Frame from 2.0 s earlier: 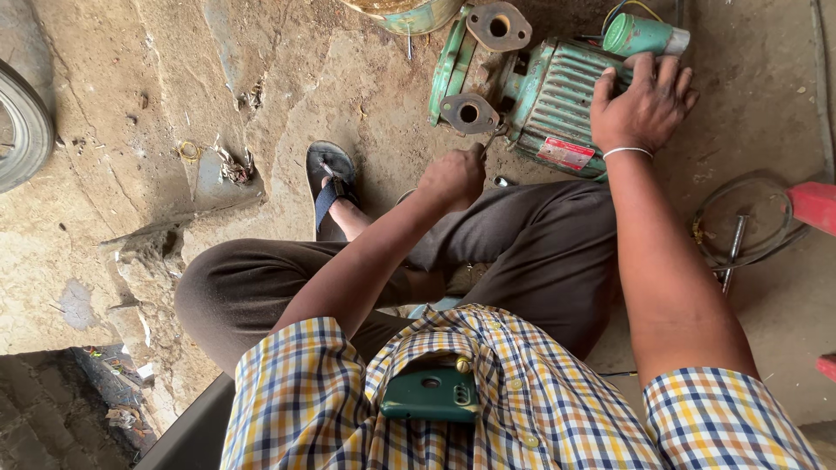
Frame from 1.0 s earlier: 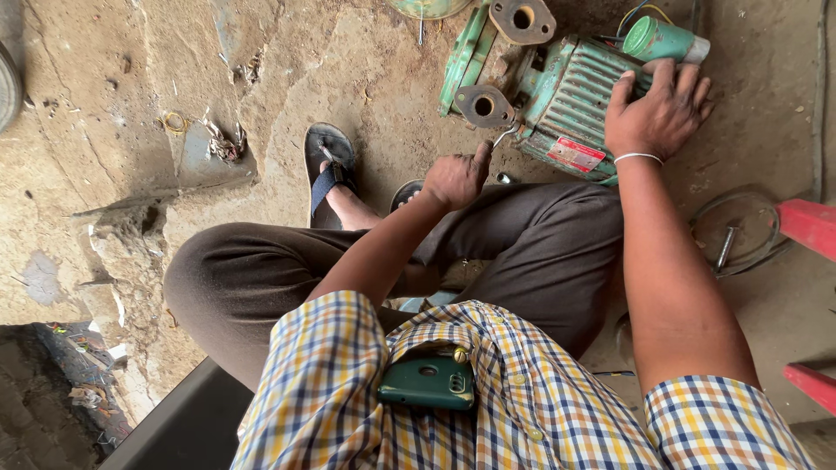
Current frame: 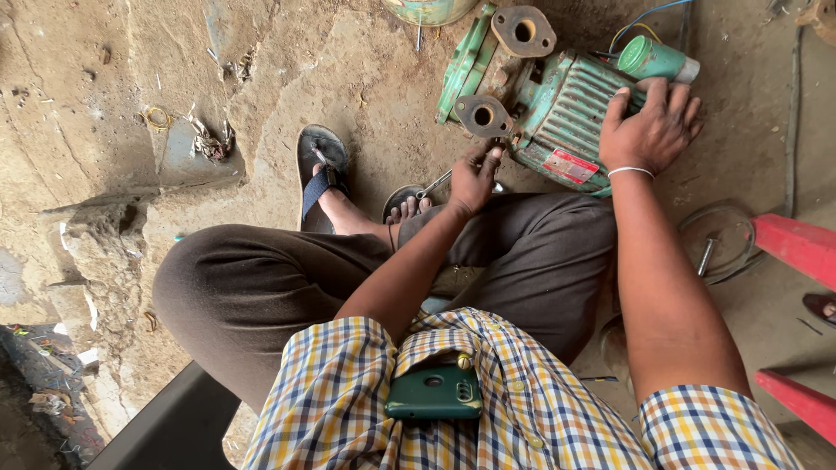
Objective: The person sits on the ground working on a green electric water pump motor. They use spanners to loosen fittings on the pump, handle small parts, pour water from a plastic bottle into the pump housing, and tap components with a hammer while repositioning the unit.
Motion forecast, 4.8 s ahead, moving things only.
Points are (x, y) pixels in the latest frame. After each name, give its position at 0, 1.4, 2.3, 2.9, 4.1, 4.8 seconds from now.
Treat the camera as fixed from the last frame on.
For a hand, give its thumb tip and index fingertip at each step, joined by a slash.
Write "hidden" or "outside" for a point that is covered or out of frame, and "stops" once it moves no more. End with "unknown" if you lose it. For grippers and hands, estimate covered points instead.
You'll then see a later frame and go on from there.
green water pump motor: (559, 104) (556, 105) (541, 114) (534, 114) (537, 105) (542, 103)
long steel ring spanner: (447, 175) (456, 174) hidden hidden hidden (491, 167)
left hand: (506, 145)/(502, 135) (515, 132)/(515, 136) (624, 35)/(632, 10) outside (468, 16)/(514, 8) (387, 166)/(448, 141)
right hand: (626, 97)/(644, 87) (624, 92)/(643, 87) (612, 92)/(639, 84) stops

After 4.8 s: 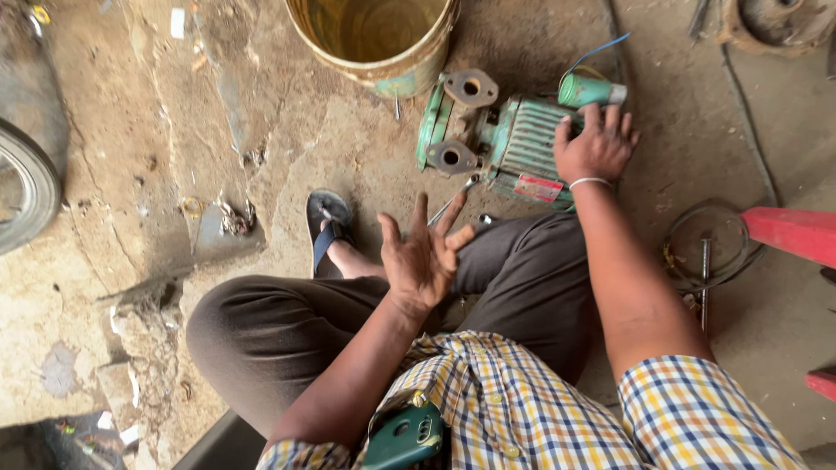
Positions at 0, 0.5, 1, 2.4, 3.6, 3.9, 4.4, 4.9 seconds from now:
green water pump motor: (516, 144) (520, 144) (517, 142) (542, 140) stops
hammer with grey handle: hidden hidden hidden hidden (546, 306) (541, 340) hidden hidden
left hand: (372, 211)/(426, 185) (362, 200)/(419, 167) (394, 189)/(422, 170) (516, 172)/(453, 124) (141, 317)/(127, 286) (68, 355)/(33, 331) (125, 337)/(107, 314) (147, 319)/(139, 300)
right hand: (566, 119)/(586, 115) (573, 121)/(590, 115) (571, 120)/(588, 115) (613, 138)/(647, 134) (534, 317)/(551, 314) (520, 253)/(539, 233) (512, 232)/(520, 216) (501, 233)/(515, 231)

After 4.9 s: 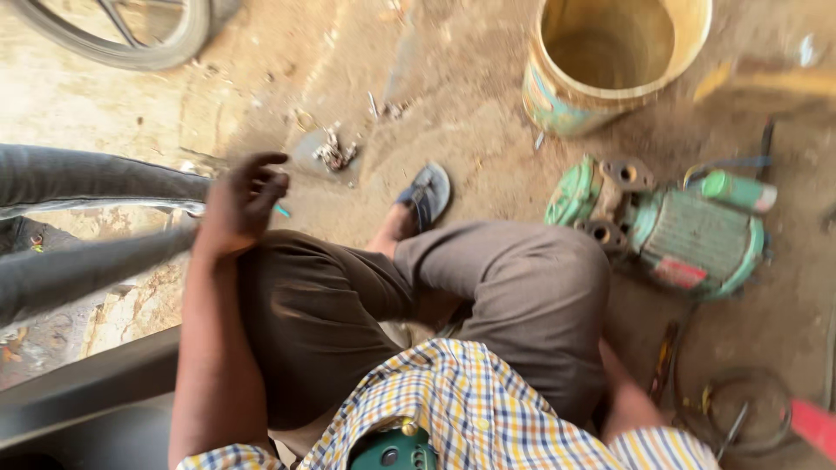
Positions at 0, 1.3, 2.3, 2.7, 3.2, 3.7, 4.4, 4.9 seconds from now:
long steel ring spanner: hidden outside (442, 193) (411, 158) (355, 144) (372, 124) (373, 138) (323, 149)
shorter steel ring spanner: hidden outside (457, 190) (424, 155) (372, 177) (368, 116) (370, 131) (323, 144)
hammer with grey handle: hidden hidden hidden hidden (821, 402) (498, 195) (458, 189) (458, 189)
left hand: (285, 178)/(284, 159) (621, 273)/(646, 254) (456, 182)/(461, 181) (421, 144)/(430, 139) (343, 78)/(367, 95) (364, 87)/(391, 85) (368, 99)/(398, 100) (319, 115)/(344, 115)
right hand: (563, 296)/(576, 302) outside (813, 416)/(790, 378) (701, 447)/(701, 442) outside (465, 226)/(475, 221) outside/(835, 160) (727, 191)/(793, 182)

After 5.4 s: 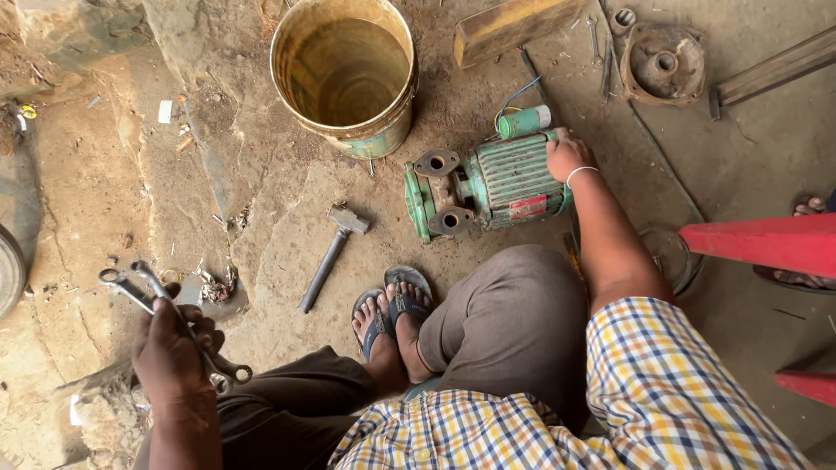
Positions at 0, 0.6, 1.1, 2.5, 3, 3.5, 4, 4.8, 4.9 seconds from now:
long steel ring spanner: (180, 324) (209, 294) (238, 308) (248, 294) (252, 292) (261, 276) (276, 266) (406, 259) (424, 269)
shorter steel ring spanner: (172, 324) (198, 295) (231, 304) (241, 299) (243, 298) (270, 267) (283, 258) (406, 254) (424, 265)
left hand: (157, 303)/(176, 288) (187, 273)/(205, 261) (221, 282)/(242, 264) (233, 278)/(242, 264) (236, 278)/(244, 261) (255, 267)/(267, 248) (266, 257)/(273, 237) (398, 242)/(403, 232) (417, 253)/(420, 248)
right hand: (546, 136)/(554, 127) (557, 130)/(561, 133) (616, 64)/(553, 82) (646, 83)/(588, 92) (662, 84)/(577, 97) (664, 62)/(591, 80) (585, 37)/(589, 28) (527, 197)/(550, 149) (526, 203)/(552, 148)

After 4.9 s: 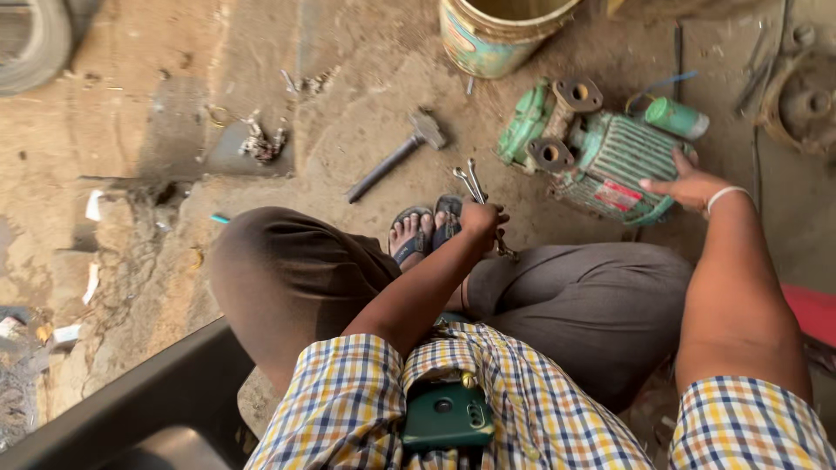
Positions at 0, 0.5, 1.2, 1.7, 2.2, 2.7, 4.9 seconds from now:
long steel ring spanner: (483, 206) (503, 206) (484, 209) stops
shorter steel ring spanner: (487, 202) (506, 209) (510, 195) stops
stained plastic bucket: (503, 31) (503, 31) (503, 31) outside outside outside outside
left hand: (492, 186)/(493, 184) (524, 224)/(523, 210) (481, 44)/(429, 55) outside outside outside (173, 145)/(154, 118)
right hand: (626, 181)/(671, 138) (613, 178)/(676, 136) (642, 139)/(669, 104) (624, 167)/(646, 140) (623, 175)/(643, 149) (620, 171)/(647, 142) (616, 302)/(638, 305)

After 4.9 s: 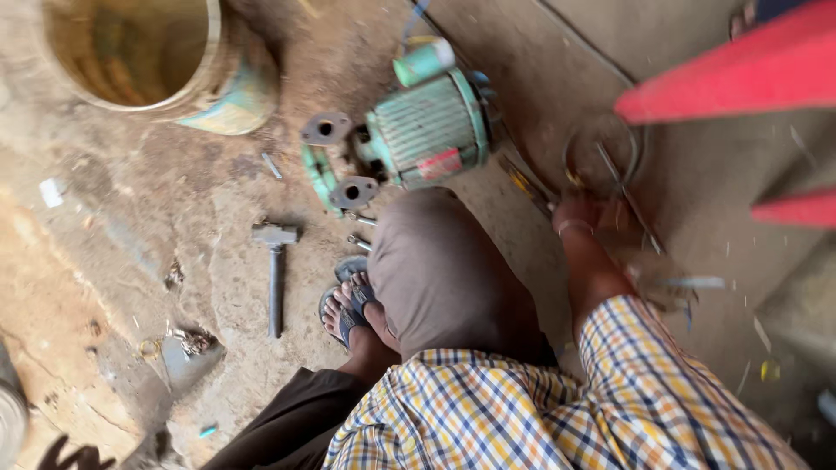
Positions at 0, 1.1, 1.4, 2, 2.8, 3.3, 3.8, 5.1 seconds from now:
green water pump motor: (402, 141) (402, 141) (402, 141) (402, 141) (402, 141) (402, 141) (402, 141) (397, 123)
coiled grey cable: (604, 154) (580, 106) (591, 135) (591, 45) (579, 100) (590, 76) (575, 83) (575, 83)
left hand: (96, 436)/(67, 429) (116, 432)/(89, 420) (117, 427)/(90, 420) (117, 427)/(89, 418) (109, 429)/(86, 422) (107, 444)/(86, 431) (100, 406)/(80, 389) (276, 311)/(256, 273)
right hand: (551, 197)/(571, 180) (530, 70)/(544, 55) (560, 165)/(600, 140) outside (536, 131)/(549, 103) (565, 90)/(569, 84) (523, 131)/(550, 104) (308, 184)/(294, 163)

